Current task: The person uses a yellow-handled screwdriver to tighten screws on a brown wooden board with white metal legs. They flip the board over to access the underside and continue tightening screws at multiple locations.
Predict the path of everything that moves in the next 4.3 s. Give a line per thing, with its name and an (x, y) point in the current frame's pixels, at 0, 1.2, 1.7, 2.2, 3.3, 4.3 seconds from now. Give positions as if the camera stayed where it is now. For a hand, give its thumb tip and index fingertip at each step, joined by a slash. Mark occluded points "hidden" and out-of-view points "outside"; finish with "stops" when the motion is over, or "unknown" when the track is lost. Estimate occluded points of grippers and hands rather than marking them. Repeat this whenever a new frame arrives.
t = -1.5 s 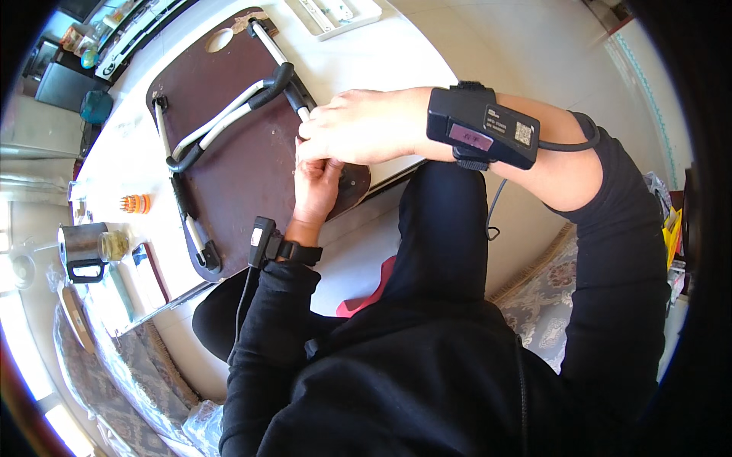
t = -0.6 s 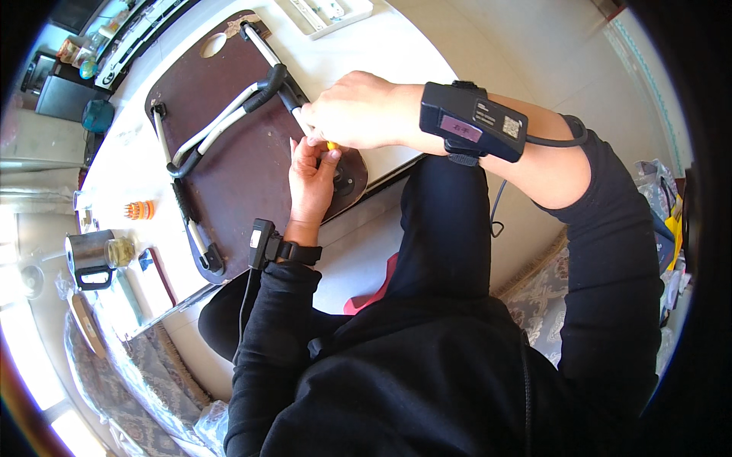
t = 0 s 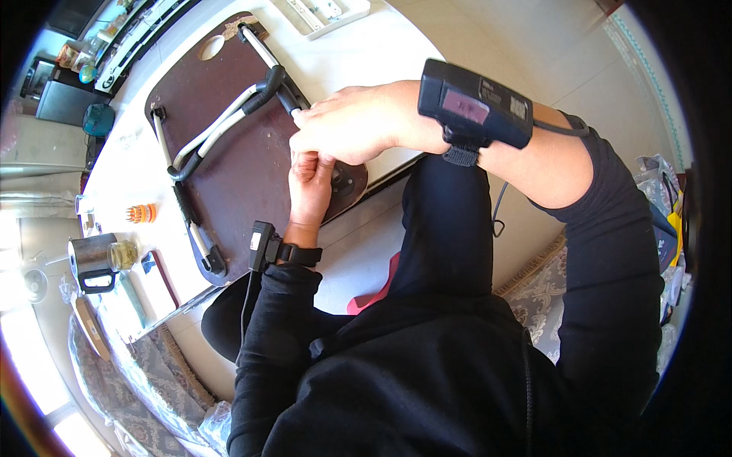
yellow-handled screwdriver: hidden hidden hidden (331, 142) (371, 119) (384, 121)
left hand: (332, 153)/(328, 143) (334, 150)/(334, 148) (329, 148)/(332, 145) (331, 152)/(332, 146) (349, 165)/(342, 153) (191, 234)/(189, 240)
right hand: (326, 150)/(315, 150) (322, 149)/(320, 145) (330, 144)/(323, 145) (338, 127)/(335, 129) (382, 113)/(378, 112) (393, 113)/(390, 116)

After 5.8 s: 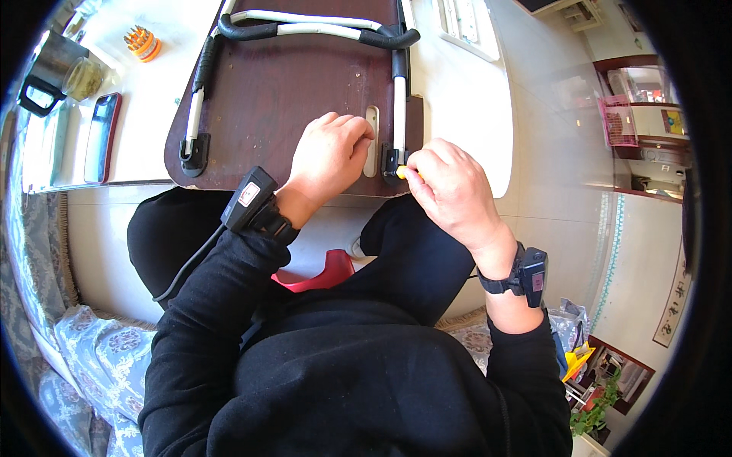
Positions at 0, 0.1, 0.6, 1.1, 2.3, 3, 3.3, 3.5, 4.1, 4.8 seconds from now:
left hand: (365, 141)/(365, 137) (365, 141)/(365, 137) (365, 139)/(366, 135) (399, 171)/(405, 162) (392, 167)/(394, 162) stops
right hand: (412, 171)/(419, 165) (409, 173)/(417, 166) (409, 176)/(412, 172) (410, 168)/(416, 155) (408, 169)/(403, 163) (410, 173)/(405, 168) (418, 167)/(417, 163) (420, 177)/(420, 173) (406, 180)/(402, 177) (410, 177)/(406, 173)

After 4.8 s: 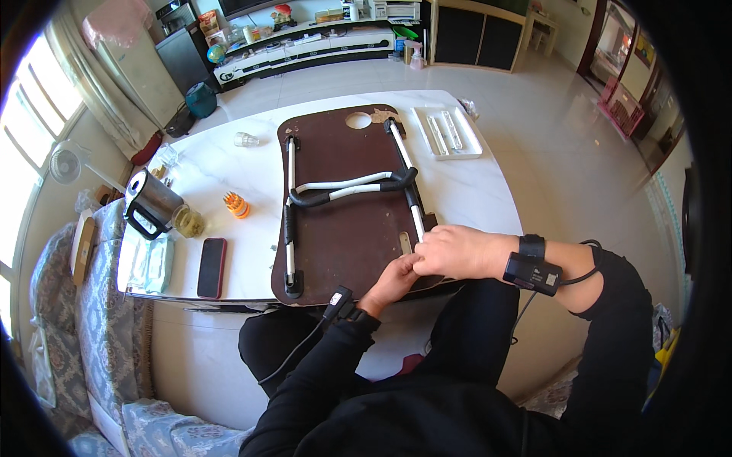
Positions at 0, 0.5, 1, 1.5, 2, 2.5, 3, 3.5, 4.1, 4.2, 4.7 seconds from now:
yellow-handled screwdriver: hidden hidden hidden hidden hidden hidden hidden (426, 258) (462, 268) (458, 267) (440, 267)
left hand: (427, 270)/(430, 266) (427, 271)/(427, 268) (425, 268)/(427, 265) (425, 269)/(426, 266) (423, 264)/(426, 261) (427, 267)/(426, 257) (427, 270)/(425, 258) (417, 279)/(410, 272) (409, 277)/(406, 273) (410, 277)/(406, 273) (413, 280)/(412, 269)
right hand: (430, 269)/(428, 268) (426, 266)/(427, 264) (430, 265)/(429, 264) (427, 268)/(424, 266) (429, 261)/(424, 261) (425, 261)/(421, 258) (429, 265)/(427, 261) (443, 259)/(442, 260) (466, 271)/(467, 263) (463, 268)/(463, 262) (444, 270)/(448, 264)

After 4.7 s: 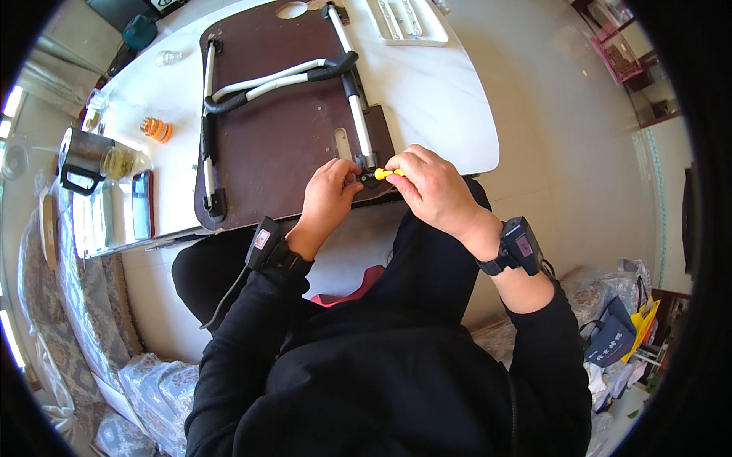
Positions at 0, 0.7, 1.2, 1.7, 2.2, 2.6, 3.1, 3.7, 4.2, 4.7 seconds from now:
yellow-handled screwdriver: (385, 174) (370, 174) (365, 173) hidden hidden hidden hidden (425, 164) (439, 159) (430, 163)
left hand: (358, 187)/(355, 175) (363, 185)/(359, 174) (365, 185)/(359, 177) (366, 182)/(360, 172) (369, 169)/(368, 158) (371, 173)/(363, 157) (364, 178)/(362, 175) (368, 182)/(364, 180) (200, 167)/(193, 168) (295, 163)/(286, 153)
right hand: (390, 177)/(395, 170) (385, 173)/(380, 168) (379, 172)/(375, 163) (372, 171)/(367, 170) (383, 162)/(373, 167) (376, 162)/(365, 158) (380, 183)/(374, 175) (456, 170)/(457, 179) (458, 170)/(467, 179) (442, 165)/(437, 151)

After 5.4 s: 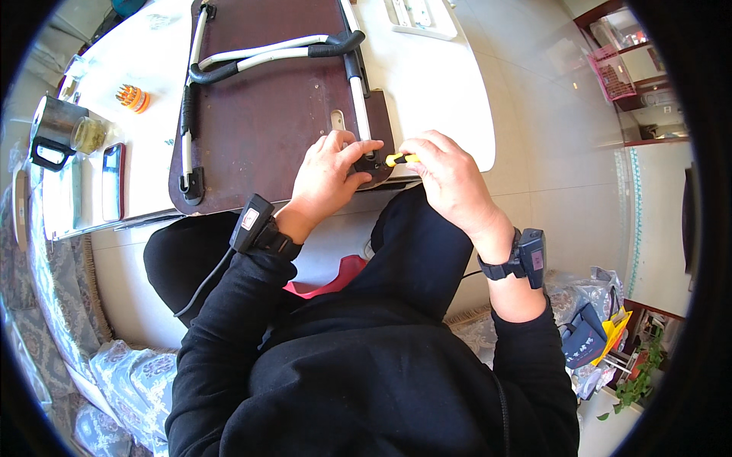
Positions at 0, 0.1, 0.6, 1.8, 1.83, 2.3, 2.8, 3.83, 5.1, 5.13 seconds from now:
yellow-handled screwdriver: (399, 159) (394, 162) (384, 158) hidden hidden (386, 163) hidden hidden hidden hidden
left hand: (365, 178)/(378, 145) (365, 179)/(377, 145) (364, 178)/(365, 149) (370, 171)/(376, 152) (368, 173)/(375, 152) (372, 177)/(380, 147) (383, 167)/(385, 150) (377, 168)/(383, 154) (376, 157)/(380, 149) (375, 156)/(380, 148)
right hand: (417, 163)/(408, 150) (413, 164)/(401, 153) (391, 152)/(396, 143) (381, 157)/(394, 153) (384, 156)/(398, 152) (399, 164)/(409, 163) (382, 168)/(393, 162) (390, 160)/(398, 161) (376, 160)/(371, 149) (375, 162)/(369, 150)

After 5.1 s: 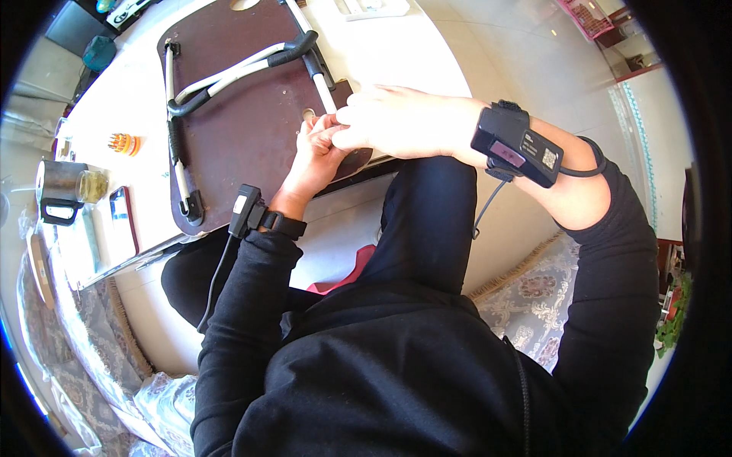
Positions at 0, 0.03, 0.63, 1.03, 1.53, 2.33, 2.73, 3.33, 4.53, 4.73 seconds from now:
yellow-handled screwdriver: hidden hidden hidden hidden hidden hidden (359, 142) hidden (392, 134) (405, 141)
left hand: (355, 144)/(357, 135) (354, 142)/(357, 134) (357, 148)/(358, 134) (356, 146)/(355, 134) (356, 142)/(356, 131) (354, 140)/(354, 130) (355, 141)/(356, 129) (360, 146)/(355, 133) (349, 157)/(355, 146) (355, 156)/(359, 150)
right hand: (343, 144)/(338, 136) (342, 145)/(336, 137) (352, 139)/(354, 136) (354, 139)/(354, 133) (361, 133)/(360, 133) (355, 129)/(355, 124) (358, 136)/(357, 132) (355, 139)/(345, 134) (407, 129)/(404, 128) (416, 137)/(413, 136)

